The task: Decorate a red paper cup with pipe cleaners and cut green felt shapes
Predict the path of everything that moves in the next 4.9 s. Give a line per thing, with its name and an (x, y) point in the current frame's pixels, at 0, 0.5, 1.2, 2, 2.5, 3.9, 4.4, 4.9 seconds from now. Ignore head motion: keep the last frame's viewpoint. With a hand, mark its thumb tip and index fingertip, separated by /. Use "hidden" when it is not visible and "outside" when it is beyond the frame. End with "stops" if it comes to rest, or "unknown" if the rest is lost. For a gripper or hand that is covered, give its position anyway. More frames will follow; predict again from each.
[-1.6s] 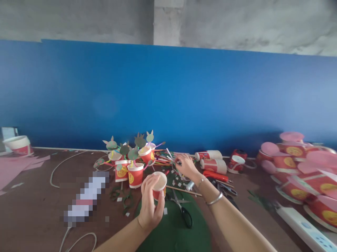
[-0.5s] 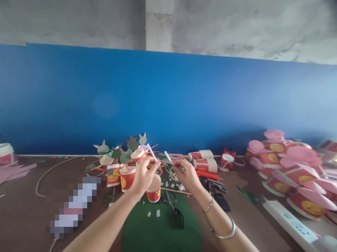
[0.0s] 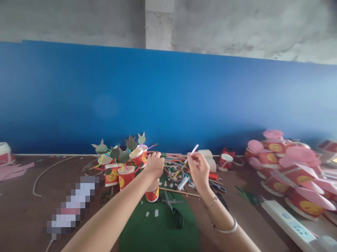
white straw: (192, 153) (160, 183) (163, 222) (164, 224) (173, 222) (169, 229) (169, 227) (168, 224)
blue straw: hidden hidden hidden (187, 170) (169, 191) (167, 215) (168, 214) (167, 212)
left hand: (163, 163)/(166, 166) (162, 162)/(163, 157) (173, 188)/(174, 188) (174, 189)/(174, 189) (172, 189)/(170, 186) (170, 186)/(173, 187) (169, 186)/(171, 187) (167, 186)/(168, 188)
right hand: (190, 156)/(190, 157) (168, 179)/(161, 174) (187, 171)/(187, 174) (193, 175)/(190, 174) (187, 202)/(177, 205) (184, 174)/(179, 172) (183, 172)/(181, 174) (196, 175)/(193, 174)

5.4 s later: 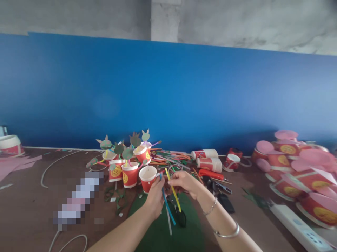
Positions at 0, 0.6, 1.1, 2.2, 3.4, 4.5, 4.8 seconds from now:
blue straw: (167, 202) (163, 218) (161, 224) (161, 219) (161, 215) (161, 210) (160, 209)
yellow straw: (173, 190) (166, 206) (166, 221) (165, 212) hidden (164, 205) (164, 203)
left hand: (167, 175)/(167, 177) (171, 191)/(172, 196) (175, 208)/(176, 215) (172, 190)/(174, 194) (169, 185)/(168, 191) stops
right hand: (168, 181)/(171, 183) (170, 174)/(165, 173) unknown

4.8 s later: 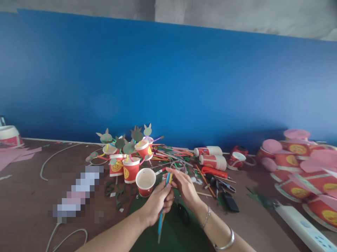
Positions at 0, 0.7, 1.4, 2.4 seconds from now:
white straw: hidden (158, 221) (158, 217) (161, 214)
blue straw: (162, 206) (160, 203) stops
yellow straw: (166, 201) (163, 198) (161, 192) (161, 194)
left hand: (172, 183)/(173, 188) (169, 178)/(169, 186) (172, 182)/(169, 175) (172, 181)/(170, 186)
right hand: (176, 170)/(167, 169) (174, 172)/(168, 171) (174, 181)/(171, 182) (175, 185)/(172, 189)

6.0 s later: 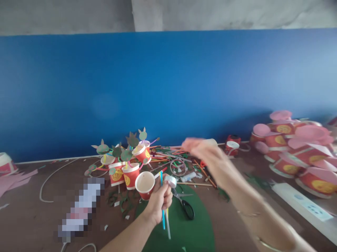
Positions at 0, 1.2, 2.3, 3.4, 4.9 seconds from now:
small roll of clear tape: (170, 181) (176, 184) (175, 185) (177, 184) (177, 185)
left hand: (170, 180)/(168, 180) (176, 183)/(174, 185) stops
right hand: (191, 155)/(186, 153) (180, 191)/(178, 190) (179, 190)/(177, 189) (179, 190)/(182, 189) (181, 187)/(176, 181)

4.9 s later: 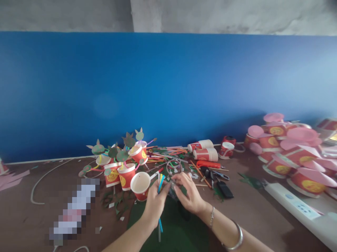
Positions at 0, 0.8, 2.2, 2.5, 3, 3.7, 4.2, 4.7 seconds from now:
white straw: (160, 216) (163, 218) hidden hidden hidden (161, 224) stops
blue straw: (160, 204) (162, 207) (165, 216) (165, 213) (163, 211) stops
yellow straw: (160, 196) (165, 203) (168, 214) (168, 213) (166, 208) (165, 206) hidden hidden
small roll of clear tape: (173, 185) (182, 175) (174, 177) (175, 176) (176, 173) (176, 181) stops
left hand: (170, 183)/(170, 186) (170, 182)/(173, 188) (174, 187)/(179, 196) (173, 185)/(176, 195) (172, 184)/(173, 194) (174, 183)/(173, 195) (174, 183)/(174, 196) (175, 183)/(175, 197)
right hand: (176, 187)/(172, 181) (181, 170)/(182, 173) (172, 181)/(175, 174) (175, 180)/(176, 173) (175, 176)/(176, 170) (173, 181)/(175, 185) (172, 182)/(173, 186) (171, 182)/(172, 183)

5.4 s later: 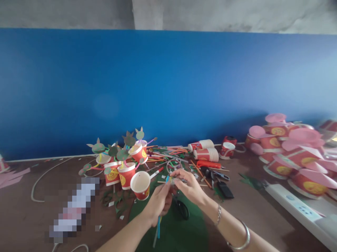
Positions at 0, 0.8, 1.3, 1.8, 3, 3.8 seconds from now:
white straw: (158, 220) (159, 218) (158, 218) (158, 213) hidden hidden
blue straw: (161, 207) (160, 205) (161, 204) (161, 202) (177, 205) (162, 211)
yellow straw: (165, 198) (163, 196) (164, 196) (165, 195) (179, 206) hidden
small roll of clear tape: (179, 180) (178, 180) (178, 180) (179, 180) (172, 185) (170, 177)
left hand: (170, 179)/(173, 193) (168, 178)/(170, 190) (170, 179)/(173, 187) (171, 181)/(173, 190) (184, 202)/(185, 216) (178, 188)/(179, 202)
right hand: (176, 180)/(171, 178) (176, 181)/(171, 179) (179, 181)/(173, 178) (178, 181)/(171, 178) (172, 179)/(170, 175) (172, 176)/(168, 170)

